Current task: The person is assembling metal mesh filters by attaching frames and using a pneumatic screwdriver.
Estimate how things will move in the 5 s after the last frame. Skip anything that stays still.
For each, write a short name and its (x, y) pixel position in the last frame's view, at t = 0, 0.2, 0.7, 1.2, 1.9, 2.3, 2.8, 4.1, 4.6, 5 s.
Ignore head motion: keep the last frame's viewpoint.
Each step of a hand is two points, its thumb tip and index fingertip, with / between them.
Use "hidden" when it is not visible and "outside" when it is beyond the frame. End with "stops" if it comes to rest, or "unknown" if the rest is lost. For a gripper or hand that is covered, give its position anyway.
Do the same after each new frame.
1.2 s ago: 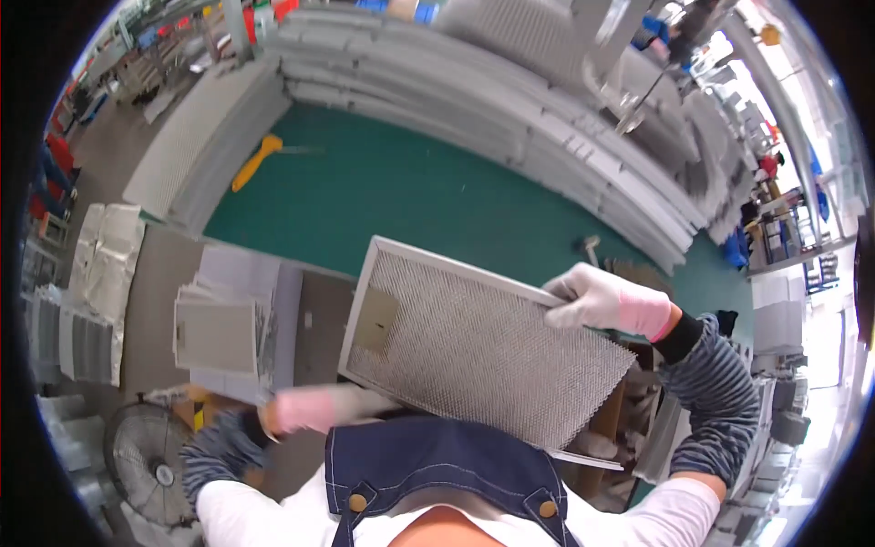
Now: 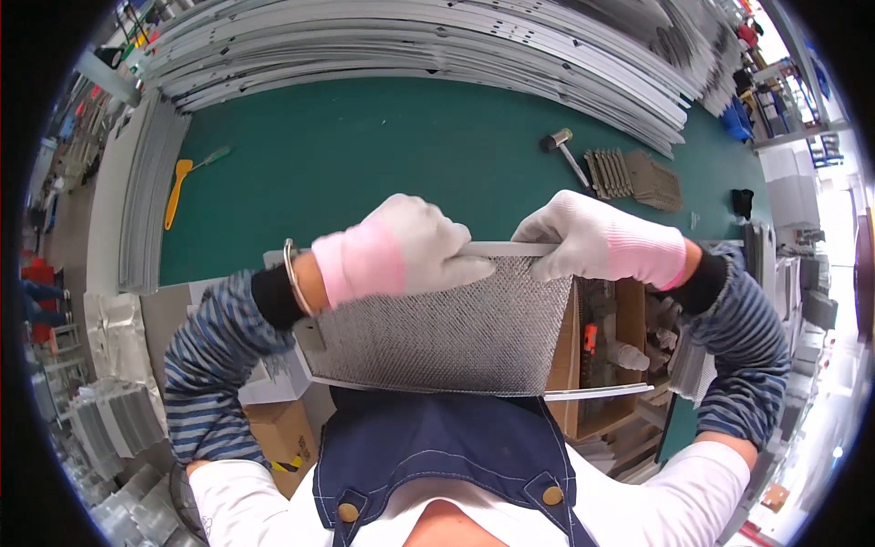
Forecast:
metal mesh filter with aluminum frame: (435, 321) (442, 325) (458, 275) (414, 91) (488, 338) (478, 330) (446, 338) (380, 328) (404, 314) (407, 331)
left hand: (473, 275)/(435, 254) (512, 276)/(469, 255) (375, 286)/(356, 265) (212, 71)/(195, 66) (491, 295)/(463, 278) (423, 287)/(419, 274) (382, 288)/(382, 272) (306, 297)/(305, 291) (304, 295)/(306, 286) (326, 291)/(326, 273)
right hand: (542, 280)/(521, 256) (543, 283)/(520, 251) (593, 283)/(583, 270) (433, 311)/(423, 265) (554, 277)/(568, 264) (528, 286)/(531, 266) (423, 292)/(435, 277) (363, 286)/(367, 269) (406, 265)/(417, 244) (347, 277)/(368, 266)

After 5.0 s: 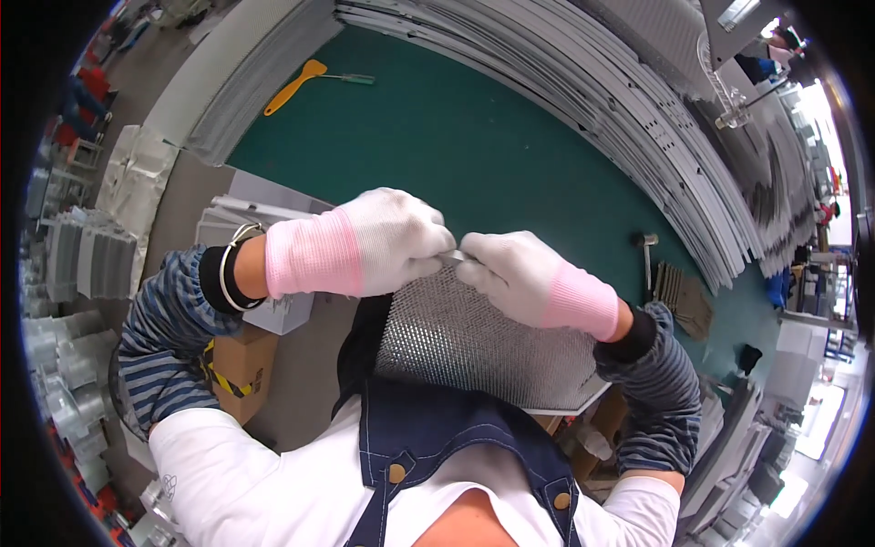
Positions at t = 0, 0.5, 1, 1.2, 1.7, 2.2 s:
metal mesh filter with aluminum frame: (485, 342) (484, 328) (515, 241) (730, 181) (508, 274) (495, 303)
left hand: (430, 271)/(438, 255) (412, 236)/(422, 198) (415, 102)/(419, 70) (639, 40)/(653, 18) (468, 148)/(455, 133) (603, 271)/(643, 257)
right hand: (458, 270)/(475, 270) (445, 295)/(462, 257) (589, 301)/(583, 274) (717, 266)/(717, 229) (651, 203)/(642, 197) (734, 308)/(678, 195)

